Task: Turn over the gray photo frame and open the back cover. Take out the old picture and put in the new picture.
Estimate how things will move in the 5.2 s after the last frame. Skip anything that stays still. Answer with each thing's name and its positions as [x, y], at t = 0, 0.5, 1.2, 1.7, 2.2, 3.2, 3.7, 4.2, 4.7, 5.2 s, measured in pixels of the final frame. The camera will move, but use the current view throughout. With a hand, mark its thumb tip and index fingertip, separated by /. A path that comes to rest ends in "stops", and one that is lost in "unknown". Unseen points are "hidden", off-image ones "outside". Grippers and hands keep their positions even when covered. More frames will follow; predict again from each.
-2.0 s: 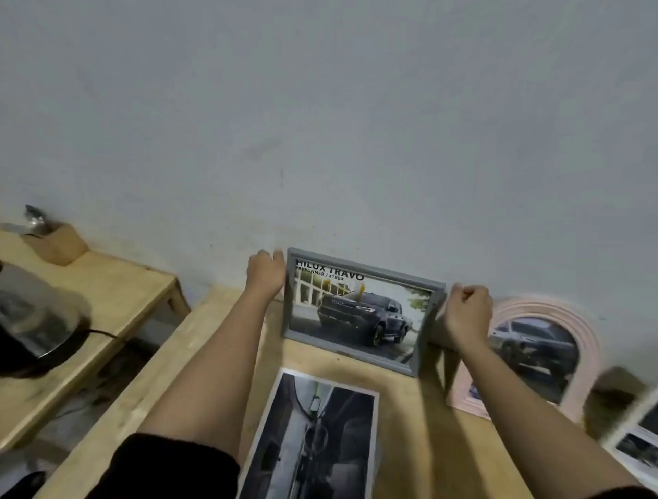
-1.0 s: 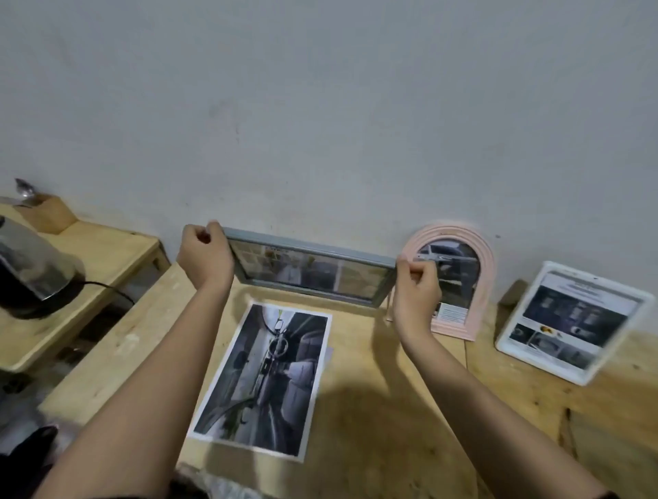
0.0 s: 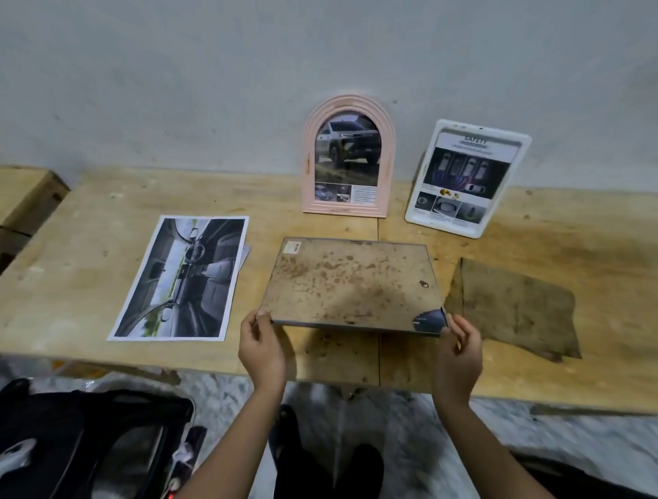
gray photo frame: [355, 288] [355, 294] [357, 294] [356, 294] [358, 294] [358, 290] [358, 292] [359, 294] [360, 297] [362, 303]
stained brown back cover: [354, 282] [356, 293] [362, 290] [360, 289] [365, 271] [618, 330] [607, 322] stops
Hilux Travo double cab picture: [430, 321] hidden hidden hidden [384, 311] [384, 311] [370, 297] [364, 296] [406, 249] [149, 244]
left hand: [258, 312]/[261, 311] [312, 331]/[274, 310] [311, 339]/[274, 302] [314, 341]/[274, 304] [314, 335]/[278, 304] [317, 333]/[275, 308] [319, 336]/[276, 307] [319, 334]/[274, 307] [311, 330]/[277, 310] [127, 253]/[135, 239]
right hand: [451, 326]/[455, 314] [417, 330]/[424, 323] [390, 311]/[411, 316] [393, 311]/[414, 316] [407, 279]/[422, 271] [583, 351]/[579, 349] [421, 329]/[427, 317] [437, 297]/[440, 299] [446, 201]/[443, 192] [191, 96]/[183, 63]

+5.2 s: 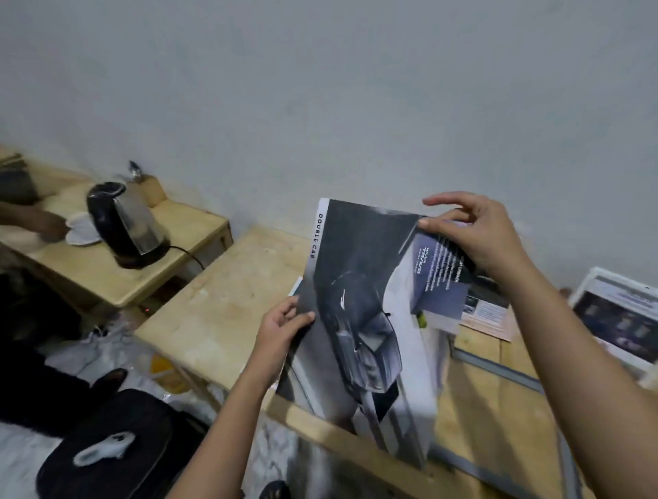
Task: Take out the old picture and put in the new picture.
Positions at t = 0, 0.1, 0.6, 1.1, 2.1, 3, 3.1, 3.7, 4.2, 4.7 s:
Hilux Travo double cab picture: [370, 324] [320, 304] [217, 295] [209, 303] [214, 302] stops
white-bordered car interior picture: [304, 335] [304, 335] [304, 335] [304, 335] [313, 336] [486, 351] [480, 386] [470, 411] [463, 406] [419, 338]
left hand: [316, 315]/[316, 303] [277, 306]/[278, 297] [198, 285]/[193, 284] [192, 295]/[178, 282] [289, 305]/[282, 300] [463, 381]/[525, 363] [474, 422]/[523, 404] [436, 434]/[421, 422] [473, 413]/[463, 386] outside
right hand: [418, 225]/[421, 204] [376, 215]/[387, 194] [257, 296]/[265, 284] [242, 299]/[252, 288] [353, 352]/[352, 344] [602, 353]/[563, 351] [564, 417]/[560, 414] [495, 438]/[522, 415] [535, 427]/[542, 406] outside

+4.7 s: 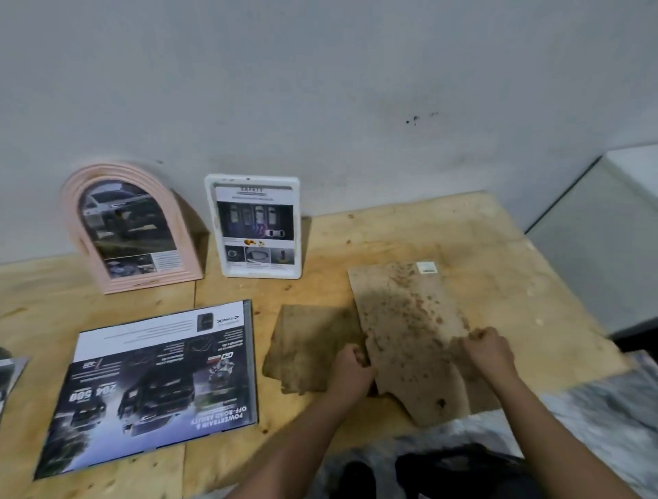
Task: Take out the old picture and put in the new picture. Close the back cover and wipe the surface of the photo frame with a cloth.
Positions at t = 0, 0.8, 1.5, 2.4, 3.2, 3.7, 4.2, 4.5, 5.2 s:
gray photo frame: [157, 383] [157, 383] [157, 383] [157, 383] [157, 383] [158, 373] [163, 371] [162, 373] [168, 372]
stained brown back cover: [416, 337] [418, 323] [143, 397] [167, 382] [167, 374] [166, 372] [170, 371] stops
left hand: [379, 363]/[364, 350] [367, 360]/[354, 335] [27, 431]/[39, 421] [39, 424]/[51, 398] [58, 411]/[56, 428] [92, 433]/[64, 402] [95, 428]/[63, 408] [95, 428]/[61, 409] [101, 430]/[61, 409]
right hand: [458, 340]/[471, 342] [441, 376]/[432, 377] [214, 421]/[220, 408] [228, 406]/[258, 383] [188, 422]/[233, 365] [189, 431]/[241, 356] [208, 413]/[245, 358] [202, 412]/[247, 358] [216, 406]/[250, 361]

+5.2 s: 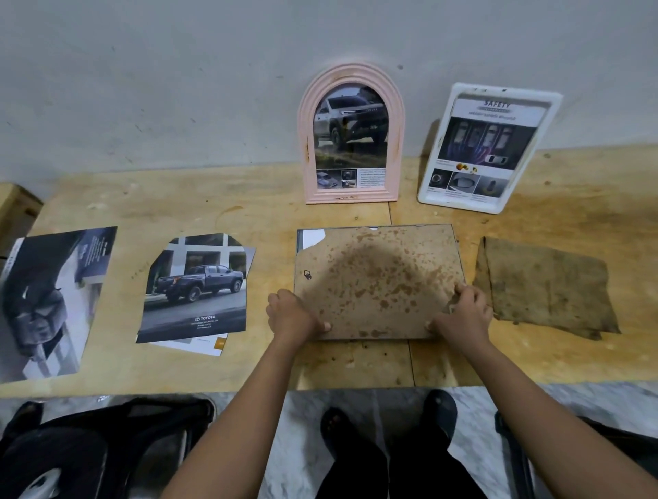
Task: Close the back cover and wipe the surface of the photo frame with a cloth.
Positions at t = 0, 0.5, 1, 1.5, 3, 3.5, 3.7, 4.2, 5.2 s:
gray photo frame: [378, 282] [377, 285] [377, 285] [377, 285] [390, 266] [383, 292] stops
white-bordered car interior picture: [313, 238] [313, 238] [313, 238] [313, 238] [389, 263] [383, 291] [386, 291] [391, 301] [391, 301]
olive-brown cloth: [546, 286] [546, 286] [546, 286] [546, 286] [546, 286] [546, 286] [546, 286] [527, 248] [459, 165]
left hand: [331, 319]/[291, 296] [411, 319]/[387, 267] [427, 319]/[393, 275] [392, 305]/[380, 258] [278, 274]/[300, 263] [296, 309]/[300, 290] [296, 318]/[295, 295] [323, 277]/[320, 257] [406, 189]/[376, 100]
right hand: [431, 319]/[458, 286] [455, 320]/[475, 326] [455, 323]/[481, 330] [434, 299]/[441, 262] [506, 268]/[489, 256] [493, 286]/[509, 269] [489, 296]/[511, 277] [567, 214]/[550, 219] [486, 159]/[528, 89]

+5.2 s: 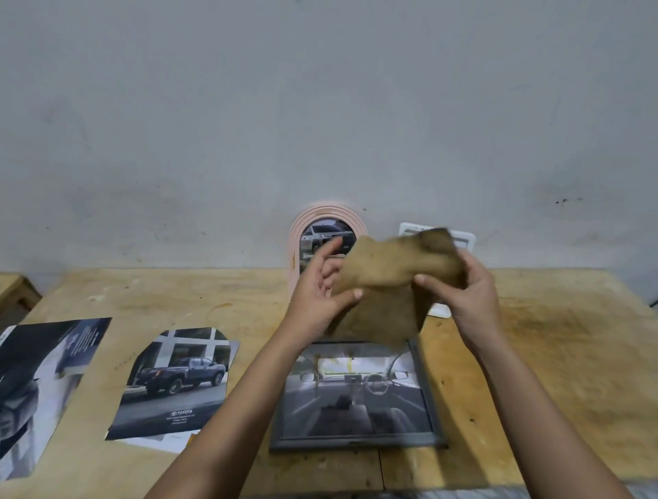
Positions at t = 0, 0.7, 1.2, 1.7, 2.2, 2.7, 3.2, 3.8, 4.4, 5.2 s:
gray photo frame: [356, 391] [356, 391] [356, 391] [364, 385] [363, 385] [366, 385] [364, 387] [361, 387] [358, 417] [348, 389]
white-bordered car interior picture: [356, 391] [356, 391] [356, 391] [363, 396] [363, 399] [364, 396] [361, 395] [359, 389] [357, 417] [348, 389]
olive-brown cloth: [396, 283] [364, 338] [382, 373] [317, 330] [293, 358] [296, 330] [348, 325] [429, 334] [431, 425] [414, 435]
left hand: [362, 297]/[342, 240] [335, 290]/[352, 276] [350, 347]/[357, 332] [277, 434]/[274, 431] [274, 438]/[270, 436] [277, 388]/[275, 392] [279, 388]/[279, 398] [277, 385]/[272, 396] [279, 385]/[268, 393] [274, 392]/[268, 401]
right hand: [411, 281]/[429, 243] [362, 331]/[363, 321] [388, 383]/[355, 395] [299, 339]/[286, 316] [299, 369]/[275, 373] [292, 344]/[275, 328] [343, 339]/[324, 329] [414, 343]/[398, 320] [439, 442]/[427, 428] [420, 449]/[420, 416]

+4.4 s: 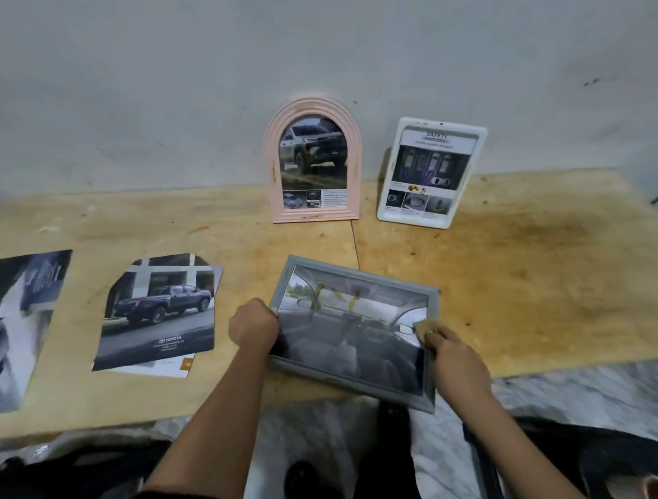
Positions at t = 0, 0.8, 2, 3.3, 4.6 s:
gray photo frame: [355, 331] [343, 306] [341, 307] [348, 300] [348, 296]
white-bordered car interior picture: [354, 331] [338, 308] [334, 302] [342, 292] [350, 274]
olive-brown cloth: [434, 336] [420, 345] [414, 303] [343, 274] [351, 282]
left hand: [271, 307]/[260, 315] [266, 314]/[261, 322] [267, 312]/[264, 324] [267, 330]/[260, 320] [278, 328]/[255, 311]
right hand: [438, 350]/[425, 338] [418, 357]/[419, 327] [428, 276]/[414, 271] [341, 249]/[323, 253] [314, 287]/[321, 264]

